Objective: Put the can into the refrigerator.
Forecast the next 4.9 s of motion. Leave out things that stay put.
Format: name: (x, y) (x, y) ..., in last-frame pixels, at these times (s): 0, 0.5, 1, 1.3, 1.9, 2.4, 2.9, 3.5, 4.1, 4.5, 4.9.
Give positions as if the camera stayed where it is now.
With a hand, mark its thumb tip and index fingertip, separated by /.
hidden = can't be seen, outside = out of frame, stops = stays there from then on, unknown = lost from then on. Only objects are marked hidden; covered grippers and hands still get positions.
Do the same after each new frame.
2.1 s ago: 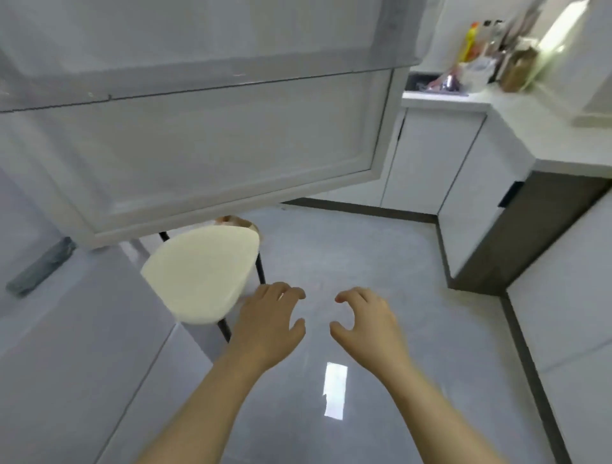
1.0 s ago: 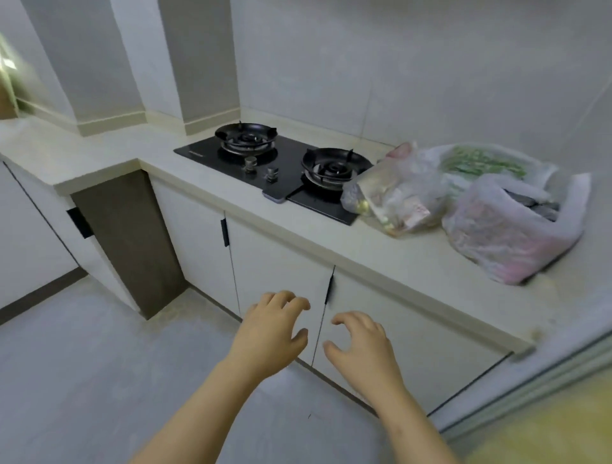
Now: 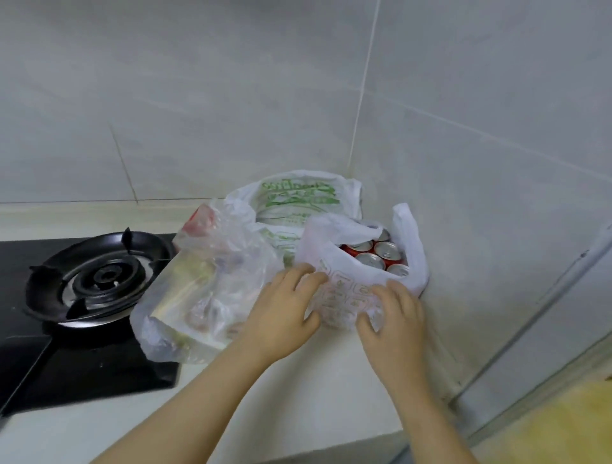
white plastic shopping bag: (356, 277) (366, 290) (361, 304) (354, 315) (352, 309) (354, 320) (356, 327) (361, 325) (349, 305) stops
red cola can: hidden (353, 263) (353, 263) (353, 263) (353, 263) (353, 263) (353, 263) (353, 263) (348, 275) (346, 278) (341, 279)
red cola can: (369, 263) (369, 263) (369, 263) (369, 263) (369, 263) (369, 263) (369, 263) (369, 263) (372, 281) (369, 288) (362, 292)
left hand: (318, 311)/(324, 278) (343, 278)/(338, 273) (331, 278)/(317, 263) (310, 267)/(304, 252) (292, 218)/(298, 226) (311, 287)/(310, 284) (310, 321)/(308, 307) (315, 304)/(310, 292) (345, 283)/(344, 263) (340, 291)/(335, 257) (343, 301)/(332, 264)
right hand: (363, 311)/(369, 290) (404, 286)/(402, 285) (385, 313)/(416, 279) (386, 319)/(403, 297) (384, 311)/(398, 290) (378, 323)/(408, 298) (384, 349)/(387, 344) (392, 322)/(396, 311) (369, 295)/(366, 279) (359, 294)/(374, 288) (343, 309)/(367, 281)

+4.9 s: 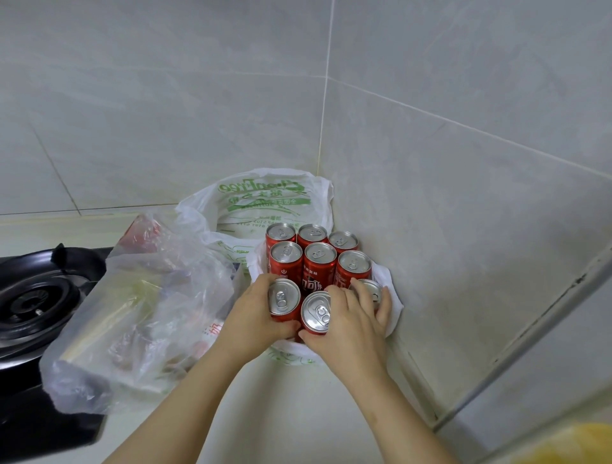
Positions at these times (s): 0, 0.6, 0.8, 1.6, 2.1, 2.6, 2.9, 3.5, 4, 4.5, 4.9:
red cola can: (284, 306) (277, 305) (264, 284) (100, 283) outside hidden hidden hidden hidden hidden hidden
red cola can: (318, 316) (317, 313) (312, 293) (182, 270) outside hidden hidden hidden hidden hidden hidden
left hand: (300, 325)/(286, 281) (292, 321)/(272, 280) (279, 300)/(258, 262) (127, 272)/(69, 221) unknown
right hand: (301, 333)/(328, 298) (288, 321)/(314, 296) (274, 295)/(303, 269) (130, 267)/(150, 217) outside unknown

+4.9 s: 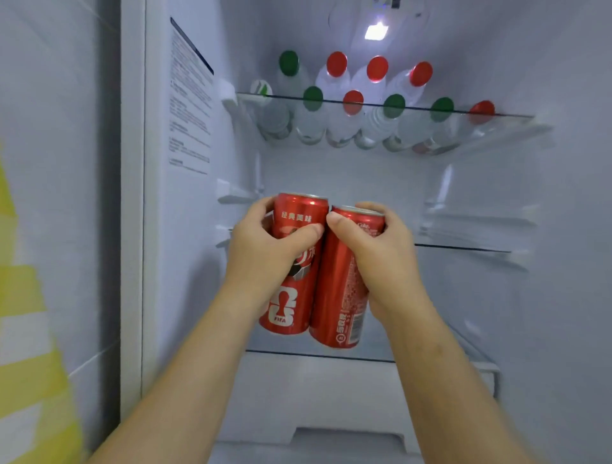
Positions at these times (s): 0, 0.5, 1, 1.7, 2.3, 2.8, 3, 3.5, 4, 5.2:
red cola can: (293, 264) (301, 171) (294, 181) (292, 184) (289, 188) (285, 189) (286, 188) (286, 189) (286, 189) (288, 195)
red cola can: (346, 276) (348, 177) (335, 185) (325, 187) (316, 190) (309, 191) (309, 191) (309, 190) (309, 190) (312, 196)
left hand: (325, 225)/(298, 200) (326, 131)/(305, 115) (315, 150)/(296, 139) (309, 190)/(285, 170) (300, 195)/(285, 183) (283, 188)/(276, 178) (282, 189)/(287, 186) (285, 204)/(289, 190) (287, 196)/(287, 189) (330, 264)/(329, 245)
right hand: (326, 215)/(349, 201) (328, 115)/(344, 117) (313, 136)/(330, 137) (308, 183)/(322, 172) (301, 188)/(313, 185) (312, 194)/(312, 194) (313, 193)/(313, 186) (304, 207)/(301, 193) (304, 206)/(305, 190) (352, 268)/(354, 257)

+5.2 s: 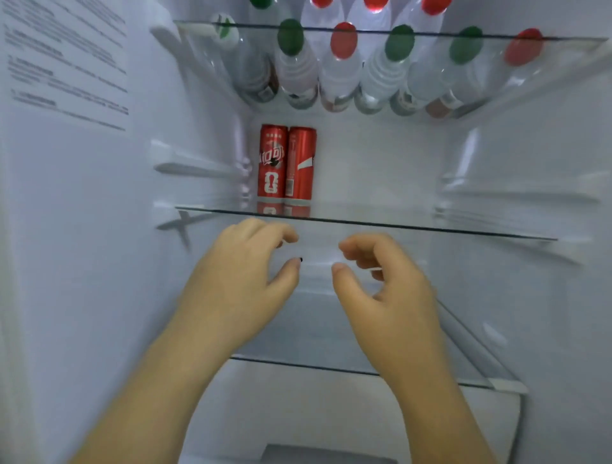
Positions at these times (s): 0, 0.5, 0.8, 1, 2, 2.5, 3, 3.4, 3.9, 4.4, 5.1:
left hand: (299, 254)/(301, 228) (314, 358)/(312, 339) (332, 407)/(336, 387) (348, 455)/(354, 427) unknown
right hand: (326, 261)/(328, 246) (345, 373)/(342, 357) (372, 416)/(369, 395) outside/(386, 451) unknown

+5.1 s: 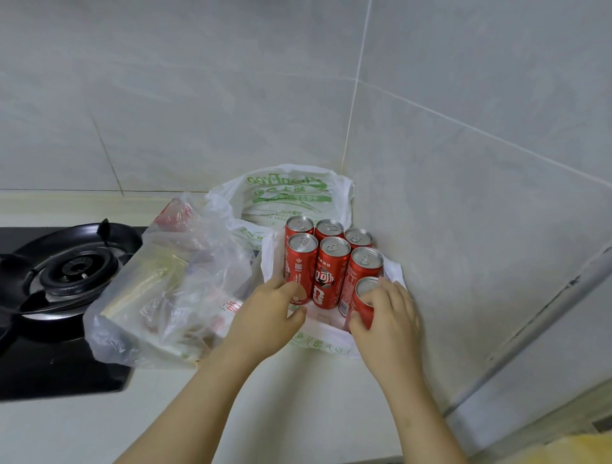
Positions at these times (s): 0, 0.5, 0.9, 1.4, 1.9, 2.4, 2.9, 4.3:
red cola can: (300, 268) (301, 261) (304, 264) (305, 282) (322, 290) (319, 297) (318, 299) (126, 314)
red cola can: (364, 303) (358, 302) (365, 302) (366, 301) (368, 302) (368, 308) (368, 310) (205, 298)
left hand: (306, 298)/(308, 286) (305, 277)/(309, 265) (308, 276)/(304, 244) (314, 289)/(309, 259) (338, 302)/(322, 263) (333, 309)/(319, 270) (333, 330)/(318, 283) (144, 358)/(108, 325)
right hand: (352, 318)/(362, 310) (337, 302)/(359, 281) (345, 299)/(365, 278) (347, 299)/(368, 278) (347, 304)/(366, 278) (345, 316)/(375, 267) (339, 325)/(371, 279) (166, 346)/(194, 300)

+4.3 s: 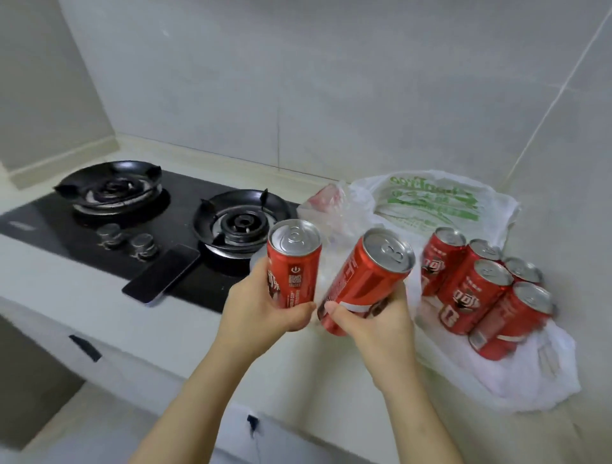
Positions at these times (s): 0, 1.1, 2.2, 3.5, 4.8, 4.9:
red cola can: (365, 282) outside hidden hidden hidden hidden
right hand: (327, 311)/(356, 281) outside unknown

